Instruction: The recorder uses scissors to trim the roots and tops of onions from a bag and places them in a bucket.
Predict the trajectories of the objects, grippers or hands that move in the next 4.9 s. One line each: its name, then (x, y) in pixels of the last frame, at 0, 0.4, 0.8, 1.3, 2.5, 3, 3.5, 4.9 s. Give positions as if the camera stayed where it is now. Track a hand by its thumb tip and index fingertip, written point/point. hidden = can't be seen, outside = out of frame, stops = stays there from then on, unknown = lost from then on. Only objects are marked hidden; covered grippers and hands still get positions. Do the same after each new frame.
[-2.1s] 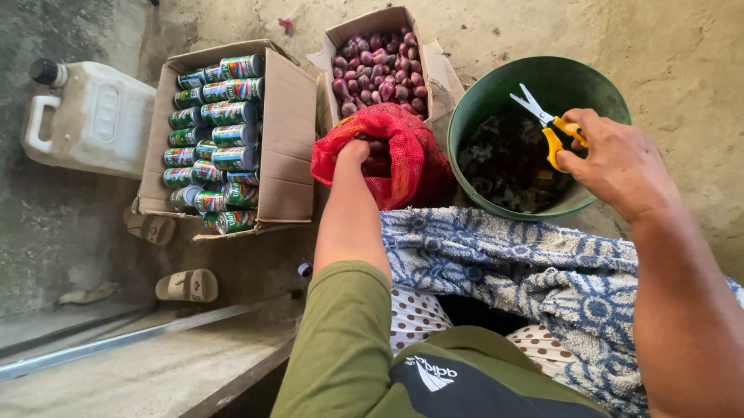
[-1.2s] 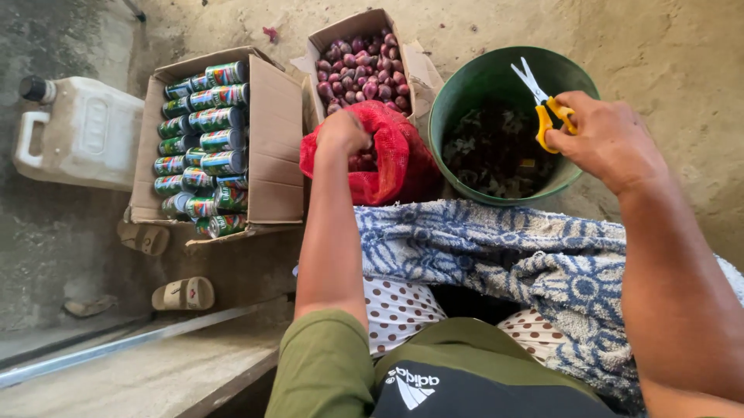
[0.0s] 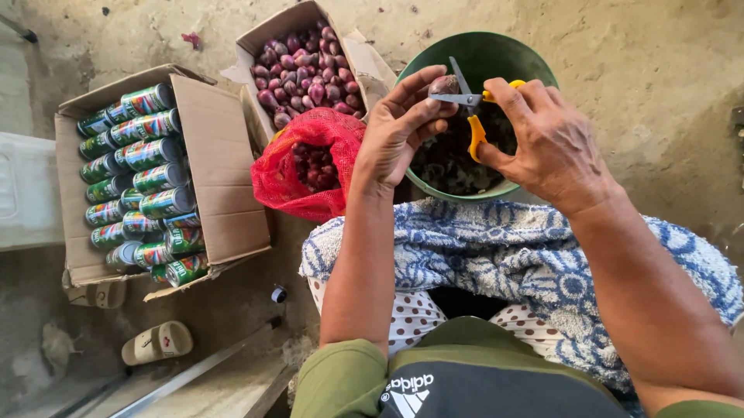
yellow-handled scissors: (474, 102) (495, 96) (481, 104) (474, 112) (479, 104) (479, 104) (491, 101) (483, 103)
right hand: (480, 150)/(491, 82) (504, 126)/(502, 83) (486, 149)/(495, 90) (479, 159)/(488, 104) (488, 145)/(493, 94) (478, 152)/(499, 96) (492, 144)/(499, 98) (481, 155)/(499, 98)

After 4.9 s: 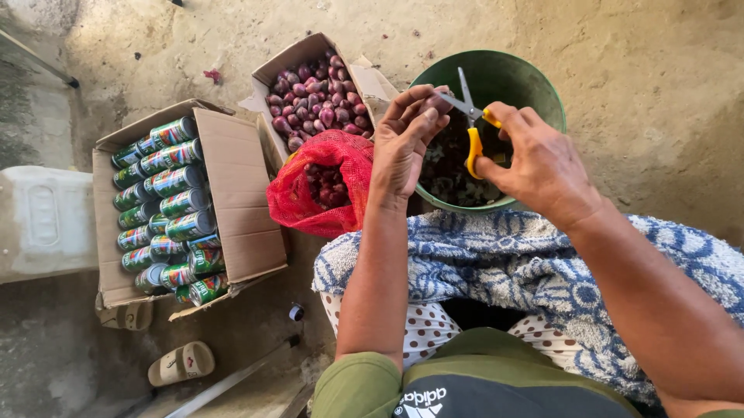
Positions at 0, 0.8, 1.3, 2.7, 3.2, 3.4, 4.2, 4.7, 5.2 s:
yellow-handled scissors: (475, 115) (474, 117) (493, 101) (481, 108) (469, 121) (469, 120) (504, 92) (497, 98) (500, 102)
small red onion with short stem: (439, 101) (431, 101) (418, 101) (422, 96) (434, 102) (438, 107) (423, 108) hidden hidden
left hand: (429, 113)/(426, 89) (434, 117)/(422, 90) (394, 102)/(421, 91) (405, 108)/(406, 82) (421, 113)/(419, 86) (424, 108)/(430, 89) (408, 107)/(416, 90) (267, 133)/(258, 118) (336, 189)/(335, 175)
right hand: (477, 164)/(491, 110) (478, 162)/(489, 110) (485, 150)/(505, 97) (481, 158)/(496, 105) (469, 166)/(483, 115) (468, 170)/(483, 115) (499, 128)/(500, 100) (483, 142)/(506, 101) (492, 152)/(508, 104)

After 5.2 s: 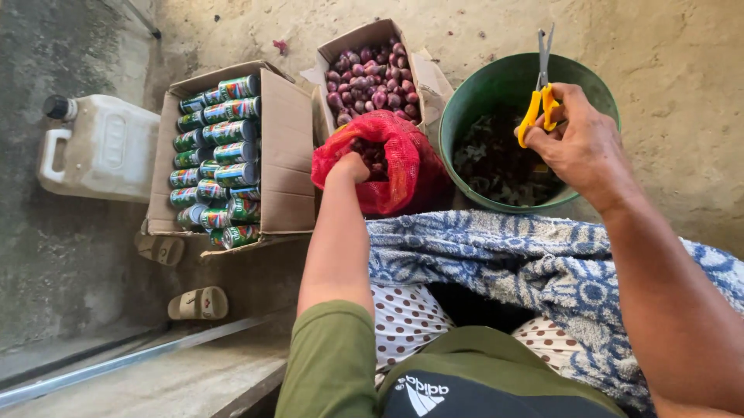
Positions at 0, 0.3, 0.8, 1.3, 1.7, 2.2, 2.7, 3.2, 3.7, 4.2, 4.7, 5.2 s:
yellow-handled scissors: (543, 87) (540, 90) (536, 93) (543, 93) (529, 95) (518, 95) (514, 103) (531, 90) (509, 100) (515, 98) (514, 104) (517, 107)
small red onion with long stem: hidden hidden hidden hidden (357, 112) (467, 74) (477, 77) (479, 77) (487, 78) (489, 83) (491, 91) (491, 92)
left hand: (368, 166)/(369, 153) (376, 171)/(373, 158) (378, 177)/(371, 162) (371, 175)/(370, 156) (355, 113)/(359, 101) (458, 81)/(468, 62) (482, 87)/(479, 61) (477, 84)/(481, 62) (476, 80)/(482, 66) (478, 82)/(486, 68) (483, 88)/(492, 76) (481, 88)/(491, 76)
right hand: (526, 134)/(551, 92) (529, 133)/(551, 95) (528, 134)/(548, 95) (535, 138)/(557, 94) (524, 139)/(541, 96) (516, 139)/(532, 92) (515, 150)/(533, 97) (524, 135)/(548, 89) (504, 150)/(529, 92) (515, 137)/(528, 94) (507, 150)/(528, 110) (520, 139)/(528, 111)

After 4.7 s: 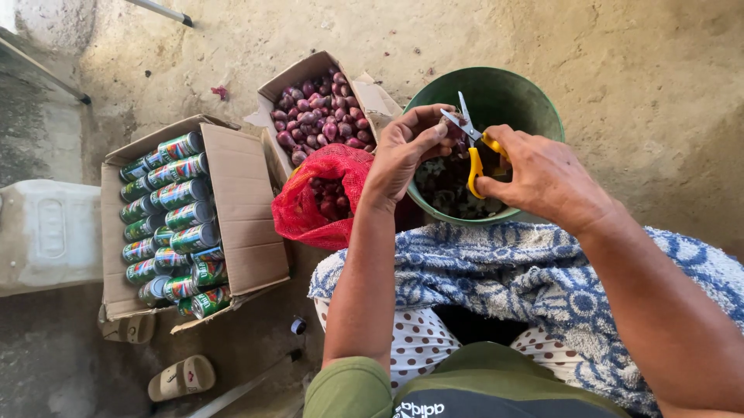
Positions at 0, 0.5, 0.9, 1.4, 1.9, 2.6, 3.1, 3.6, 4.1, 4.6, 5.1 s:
left hand: (441, 124)/(447, 110) (439, 124)/(446, 110) (436, 122)/(443, 104) (431, 119)/(443, 105) (437, 120)/(448, 109) (429, 115)/(445, 105) (429, 116)/(441, 120) (430, 113)/(447, 107) (427, 109)/(454, 116) (428, 113)/(446, 127) (425, 109)/(453, 118)
right hand: (478, 185)/(490, 140) (488, 171)/(490, 140) (478, 187)/(491, 128) (493, 163)/(490, 135) (476, 181)/(486, 130) (491, 163)/(492, 129) (483, 171)/(487, 131) (478, 184)/(487, 129) (485, 170)/(484, 141) (489, 164)/(489, 136) (478, 182)/(486, 129)

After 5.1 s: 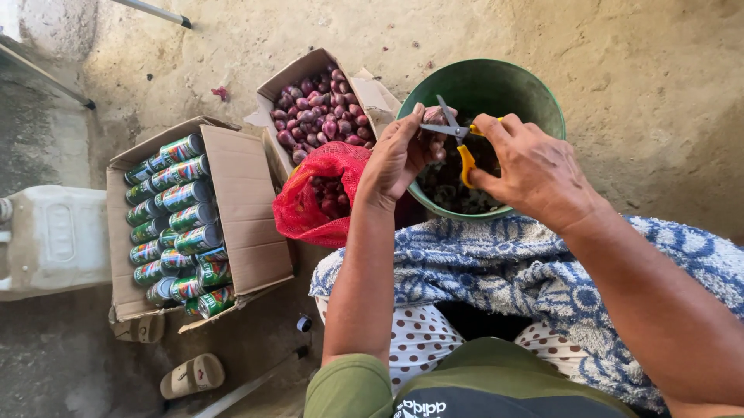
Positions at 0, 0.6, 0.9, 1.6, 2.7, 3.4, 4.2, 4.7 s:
yellow-handled scissors: (462, 134) (464, 130) (472, 125) (468, 128) (480, 116) (478, 117) (484, 110) (482, 111)
small red onion with long stem: (434, 120) (438, 115) (439, 115) (438, 114) (429, 108) (431, 117) (432, 111) (421, 102)
left hand: (419, 105)/(447, 113) (427, 112)/(441, 101) (426, 114)/(438, 101) (429, 116)/(438, 100) (412, 107)/(430, 85) (415, 105)/(441, 102) (417, 108)/(428, 95) (414, 109)/(413, 84)
right hand: (474, 177)/(481, 123) (472, 179)/(483, 119) (491, 153)/(488, 121) (481, 169)/(487, 122) (484, 168)/(498, 111) (495, 142)/(491, 113) (498, 141)/(499, 108) (480, 161)/(498, 108)

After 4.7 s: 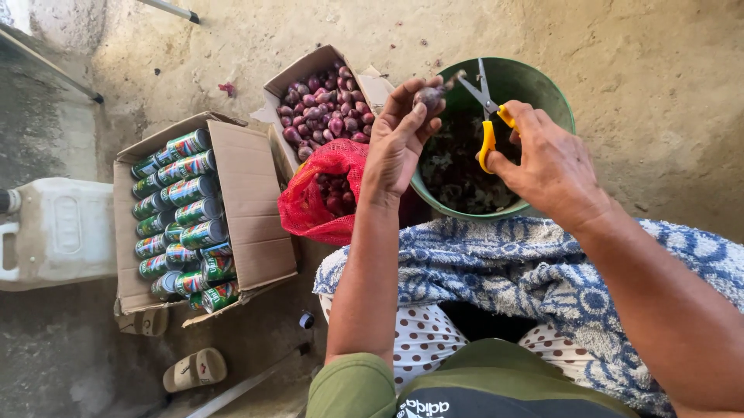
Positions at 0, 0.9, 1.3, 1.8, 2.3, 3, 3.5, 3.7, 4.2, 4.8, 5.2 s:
yellow-handled scissors: (491, 109) (488, 109) (476, 121) (486, 114) (474, 124) (467, 132) (466, 138) (465, 140) stops
small red onion with long stem: (429, 99) (439, 105) (441, 96) (439, 99) (429, 100) (433, 105) (434, 111) (433, 112) (435, 118) stops
left hand: (421, 106)/(421, 81) (439, 115)/(435, 86) (430, 111)/(430, 77) (433, 112)/(431, 82) (417, 104)/(424, 82) (414, 99)/(437, 97) (415, 103)/(434, 111) (414, 103)/(433, 112) (419, 104)/(433, 118) (418, 104)/(429, 118) (424, 106)/(433, 125)
right hand: (488, 159)/(507, 106) (482, 155)/(502, 114) (481, 165)/(492, 119) (497, 146)/(501, 113) (468, 170)/(480, 132) (474, 168)/(464, 149) (469, 174)/(464, 158) (469, 174)/(462, 162) (466, 176)/(462, 162) (465, 179)/(461, 174) (465, 180)/(461, 168)

